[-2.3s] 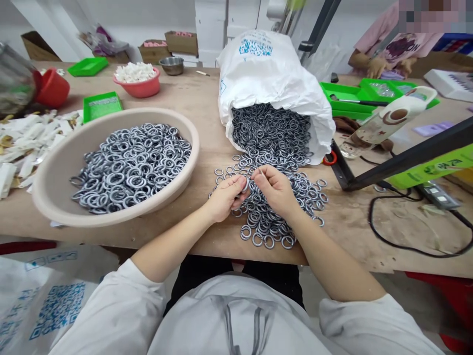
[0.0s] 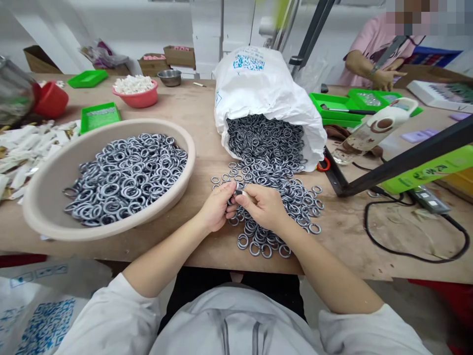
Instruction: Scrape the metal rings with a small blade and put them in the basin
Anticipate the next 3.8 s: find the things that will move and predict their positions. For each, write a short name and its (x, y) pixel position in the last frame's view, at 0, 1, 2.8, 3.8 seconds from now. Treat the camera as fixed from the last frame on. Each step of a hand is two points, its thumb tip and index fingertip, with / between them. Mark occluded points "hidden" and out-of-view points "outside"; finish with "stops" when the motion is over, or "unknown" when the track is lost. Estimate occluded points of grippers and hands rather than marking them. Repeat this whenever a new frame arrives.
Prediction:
small blade with cream handle: (243, 193) (252, 168) (257, 186) (255, 231)
silver metal ring: (239, 187) (225, 195) hidden hidden
left hand: (241, 181)/(234, 193) (235, 176)/(231, 183) (143, 164)/(147, 157) (238, 230)/(237, 251)
right hand: (236, 196)/(250, 207) (240, 168)/(243, 181) (248, 190)/(256, 192) (241, 239)/(238, 233)

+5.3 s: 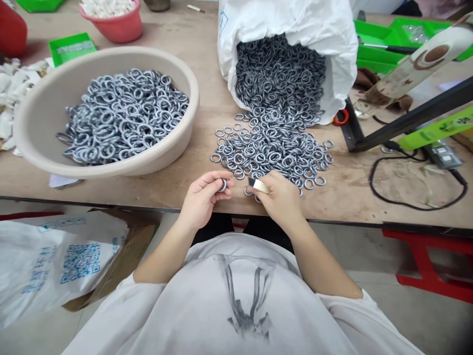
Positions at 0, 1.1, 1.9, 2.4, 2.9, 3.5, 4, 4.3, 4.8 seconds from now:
small blade with cream handle: (259, 185) (249, 200) (266, 184) (254, 189) (262, 191) (271, 193) (269, 188) (251, 205) (264, 189)
silver metal ring: (248, 190) (248, 190) (249, 190) (244, 194) (250, 205) hidden hidden hidden hidden
silver metal ring: hidden hidden hidden hidden (261, 197) (254, 205) (247, 201) (246, 198) (227, 190)
left hand: (227, 179)/(230, 176) (247, 190)/(238, 210) (241, 190)/(240, 196) (249, 190)/(239, 208) (251, 195)/(238, 215) (246, 188)/(247, 201) (252, 192)/(245, 208) (249, 190)/(243, 204) (232, 183)/(234, 188)
right hand: (249, 186)/(257, 194) (244, 203)/(251, 214) (251, 182)/(252, 195) (248, 194)/(250, 199) (261, 182)/(266, 199) (257, 193)/(259, 204) (255, 195)/(255, 199) (244, 209)/(259, 219) (255, 190)/(262, 190)

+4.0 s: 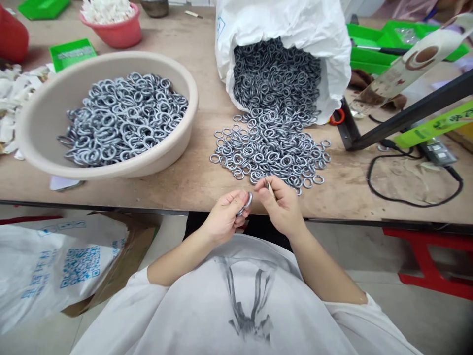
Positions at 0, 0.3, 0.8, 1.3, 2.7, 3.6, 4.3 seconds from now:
small blade with cream handle: (269, 186) (251, 204) (264, 188) (274, 183) (256, 176) (253, 182) (241, 194)
silver metal ring: (247, 200) (246, 197) (227, 190) hidden hidden hidden hidden
silver metal ring: hidden hidden hidden (255, 189) (237, 212) hidden hidden
left hand: (252, 191)/(245, 207) (249, 188)/(243, 204) (232, 182)/(234, 188) (250, 188)/(246, 195) (240, 204)/(232, 224) (245, 188)/(240, 202) (240, 186)/(233, 202)
right hand: (255, 194)/(255, 198) (245, 208)/(259, 218) (255, 190)/(262, 189) (260, 180)/(260, 188) (245, 176)/(252, 184) (241, 180)/(249, 194) (235, 198)/(244, 206)

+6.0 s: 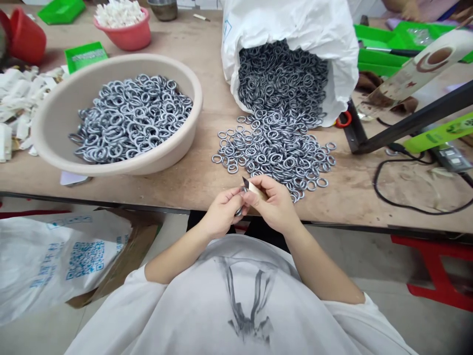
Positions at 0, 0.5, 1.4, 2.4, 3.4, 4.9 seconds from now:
small blade with cream handle: (251, 187) (246, 200) (257, 182) (243, 198) hidden (265, 193)
left hand: (252, 192)/(245, 202) (248, 194)/(240, 203) (238, 188)/(233, 195) (244, 188)/(237, 196) (112, 75)/(125, 90) (251, 194)/(253, 207)
right hand: (244, 191)/(245, 190) (241, 204)/(250, 213) (242, 181)/(245, 192) (237, 201)/(249, 208) (272, 182)/(275, 195) (252, 194)/(247, 199)

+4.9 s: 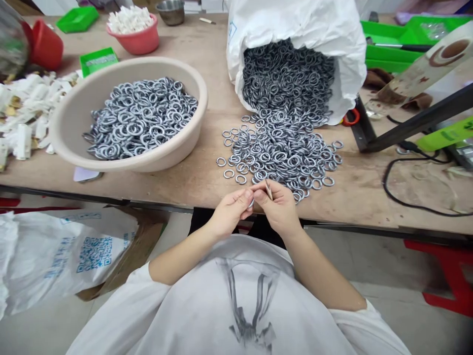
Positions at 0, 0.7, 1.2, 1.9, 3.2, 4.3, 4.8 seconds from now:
small blade with cream handle: (268, 190) (256, 180) (254, 191) (252, 190) (228, 173) hidden (240, 199)
silver metal ring: (251, 202) (237, 210) hidden hidden hidden hidden hidden
silver metal ring: (241, 179) (241, 179) (243, 200) (239, 200) (202, 195) hidden hidden
silver metal ring: (229, 175) (229, 175) (229, 175) (229, 175) hidden (239, 194) (238, 194)
left hand: (255, 190)/(256, 204) (239, 200)/(236, 219) (235, 192)/(238, 194) (247, 197)/(244, 211) (206, 189)/(209, 185) (241, 190)/(240, 205) (239, 193)/(234, 205)
right hand: (256, 190)/(251, 196) (248, 181)/(254, 190) (243, 191)/(246, 201) (238, 194)/(240, 196) (233, 174)/(233, 173) unknown

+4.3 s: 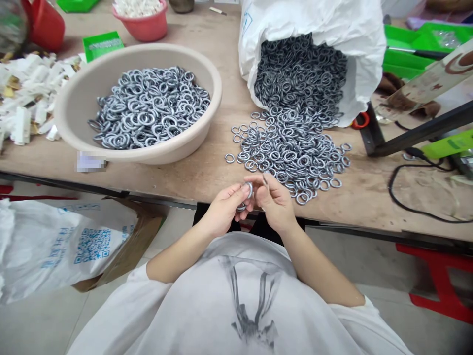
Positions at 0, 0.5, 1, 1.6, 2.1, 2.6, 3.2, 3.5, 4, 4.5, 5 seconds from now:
small blade with cream handle: hidden (251, 196) (252, 166) (230, 160) (254, 173) (247, 193) (253, 159) (247, 155) (260, 176) (247, 188) hidden
silver metal ring: (248, 190) (247, 191) (248, 211) hidden hidden hidden hidden hidden hidden hidden hidden
silver metal ring: (230, 158) (230, 158) (230, 158) (238, 175) (245, 190) (239, 186) (239, 194) (225, 186) hidden hidden hidden
left hand: (253, 187)/(250, 201) (251, 190)/(244, 202) (249, 201)/(240, 220) (215, 175)/(214, 183) (246, 185)/(242, 195) (246, 178)/(239, 196) (245, 190)/(243, 203) (229, 180)/(229, 181) (247, 173)/(246, 183) (245, 173)/(243, 187) (251, 183)/(247, 196)

